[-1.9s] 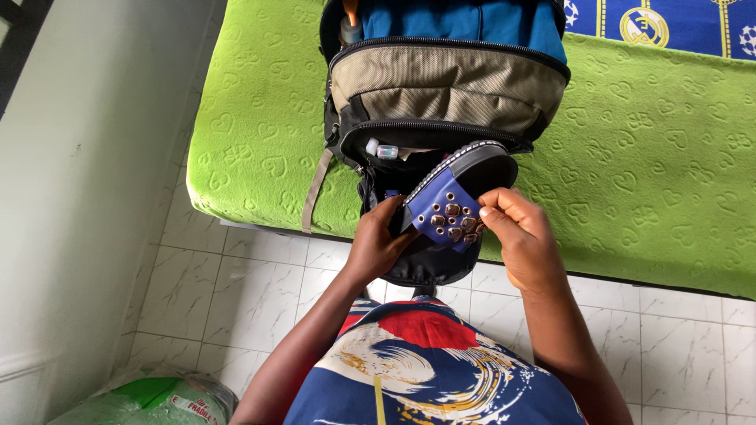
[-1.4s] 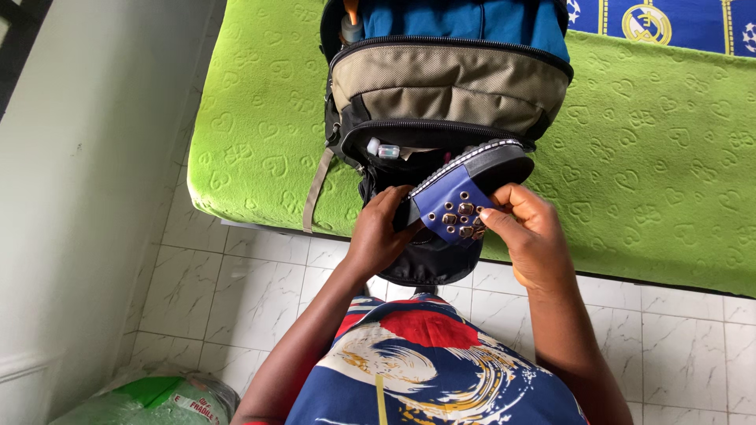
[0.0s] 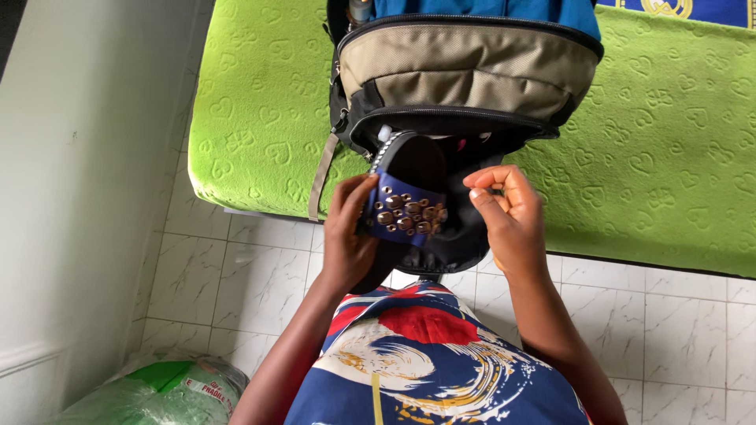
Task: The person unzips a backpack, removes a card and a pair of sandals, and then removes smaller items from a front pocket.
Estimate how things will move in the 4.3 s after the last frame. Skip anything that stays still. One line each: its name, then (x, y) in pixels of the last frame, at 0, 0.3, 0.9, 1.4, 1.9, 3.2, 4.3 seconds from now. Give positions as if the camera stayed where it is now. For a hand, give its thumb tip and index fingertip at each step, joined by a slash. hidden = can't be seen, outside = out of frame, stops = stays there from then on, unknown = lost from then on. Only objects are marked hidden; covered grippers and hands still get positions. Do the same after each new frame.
blue studded slide sandal: (402, 213) (363, 217) (337, 218) (341, 225) (400, 249) outside outside
blue studded slide sandal: hidden (418, 198) (411, 197) (431, 198) (512, 246) outside outside
left hand: (383, 223)/(377, 179) (341, 226)/(336, 182) (318, 225)/(314, 184) (323, 224)/(324, 185) (379, 242)/(384, 207) outside outside
right hand: (473, 193)/(476, 188) (438, 212)/(447, 201) (419, 235)/(419, 215) (454, 228)/(460, 206) (536, 275)/(549, 280) outside outside

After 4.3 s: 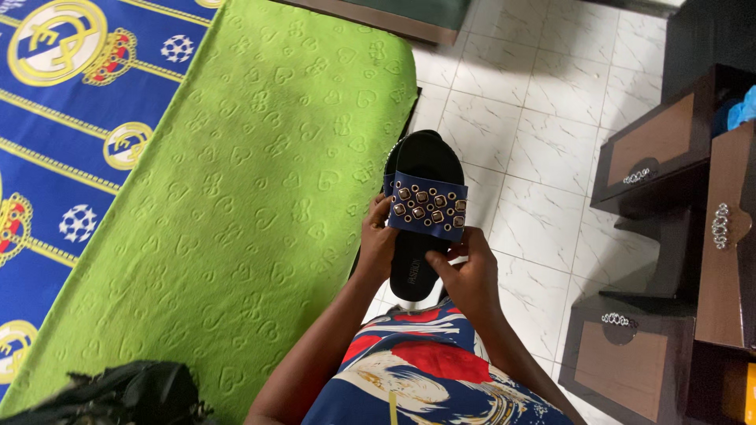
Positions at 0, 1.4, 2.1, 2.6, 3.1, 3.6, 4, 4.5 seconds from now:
blue studded slide sandal: (424, 215) (573, 22) outside outside outside outside outside outside
blue studded slide sandal: (391, 183) (523, 14) outside outside outside outside outside outside
left hand: (408, 212)/(409, 196) (512, 18)/outside outside outside outside outside outside outside
right hand: (429, 253)/(450, 232) (592, 28)/(590, 28) outside outside outside outside outside outside

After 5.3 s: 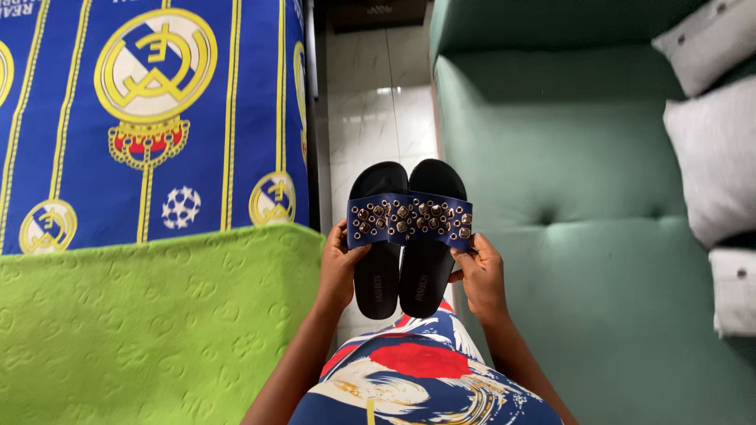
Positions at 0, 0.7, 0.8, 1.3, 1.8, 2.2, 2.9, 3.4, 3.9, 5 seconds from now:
blue studded slide sandal: (433, 236) (439, 105) (435, 95) outside outside outside outside outside outside outside
blue studded slide sandal: (378, 236) (389, 118) (386, 109) outside outside outside outside outside outside outside
left hand: (368, 244)/(359, 216) (381, 123)/(370, 107) (378, 112)/(367, 96) (344, 2)/outside outside outside outside outside outside outside
right hand: (453, 246)/(452, 248) (458, 112)/(458, 111) (454, 99)/(453, 98) outside outside outside outside outside outside outside

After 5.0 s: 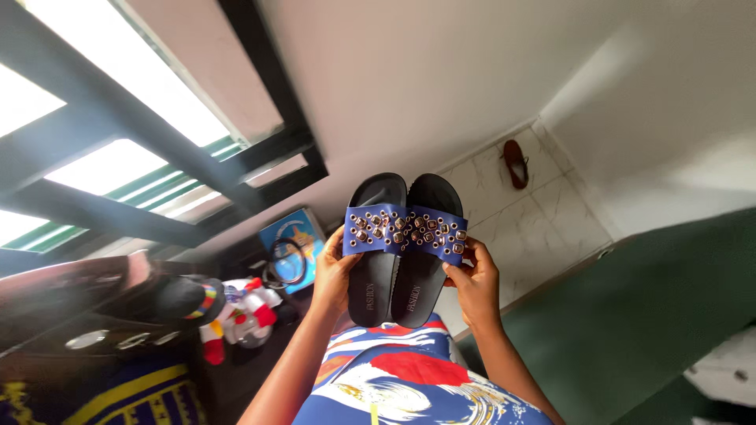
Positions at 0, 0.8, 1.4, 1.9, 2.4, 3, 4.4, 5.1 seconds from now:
blue studded slide sandal: (428, 247) (480, 207) (494, 131) (477, 86) (463, 58) (442, 144) (395, 208) (399, 228)
blue studded slide sandal: (374, 246) (427, 201) (444, 124) (426, 81) (407, 49) (415, 166) (386, 232) (389, 246)
left hand: (363, 254)/(355, 224) (411, 213)/(402, 188) (429, 137)/(420, 118) (409, 97)/(400, 89) (391, 76)/(376, 63) (408, 187)/(389, 180) (390, 245)/(376, 246) (391, 255)/(380, 255)
right hand: (445, 264)/(454, 239) (497, 223)/(506, 202) (510, 145)/(516, 130) (498, 100)/(501, 82) (489, 71)/(488, 47) (463, 147)/(448, 130) (404, 197)/(395, 195) (404, 219)/(401, 216)

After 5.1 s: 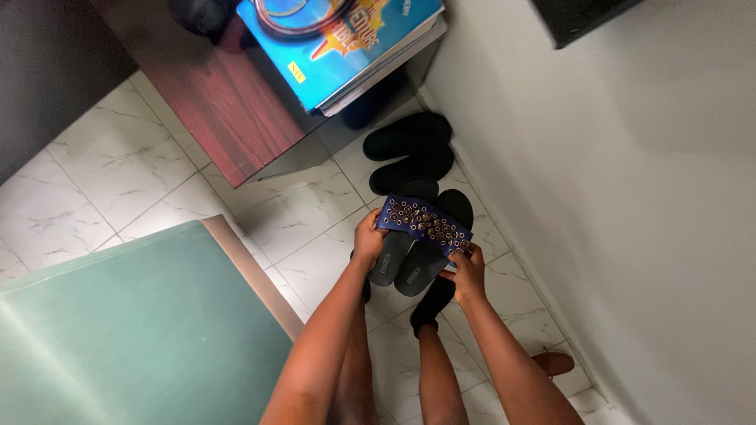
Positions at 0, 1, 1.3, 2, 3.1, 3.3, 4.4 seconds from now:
blue studded slide sandal: (436, 242) (432, 236) (436, 239) (454, 225) (449, 220) stops
blue studded slide sandal: (402, 228) (403, 223) (414, 222) (442, 195) (436, 197) stops
black slipper: (406, 136) (406, 136) (406, 136) (406, 136) (402, 137) (398, 142) (389, 143)
left hand: (387, 228)/(387, 208) (390, 227)/(386, 213) (397, 224)/(396, 214) (429, 212)/(427, 192) (403, 180)/(402, 158) (401, 185)/(401, 160) (402, 202)/(395, 185)
right hand: (452, 253)/(459, 243) (443, 247)/(448, 238) (447, 247)/(451, 240) (461, 231)/(461, 229) (431, 165)/(439, 144) (430, 173)/(432, 149) (412, 189)/(418, 164)

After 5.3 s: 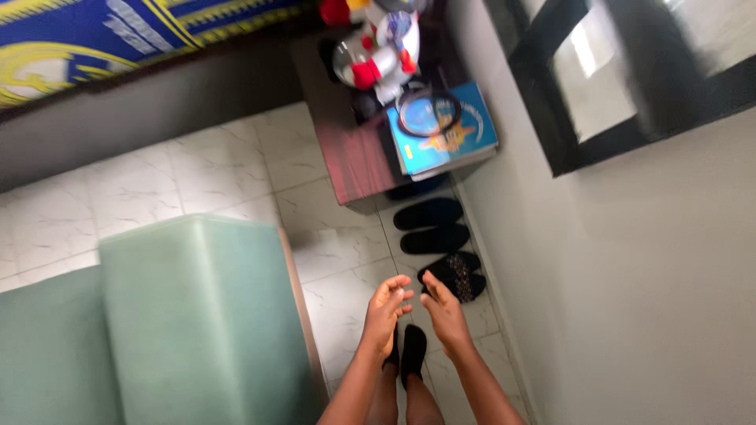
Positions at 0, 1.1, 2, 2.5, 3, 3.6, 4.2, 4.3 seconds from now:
left hand: (400, 290)/(404, 279) (301, 389)/(319, 360) outside/(31, 212) outside outside outside outside outside
right hand: (424, 299)/(428, 276) (368, 390)/(355, 358) (92, 191)/(91, 194) outside/(2, 82) outside outside outside outside

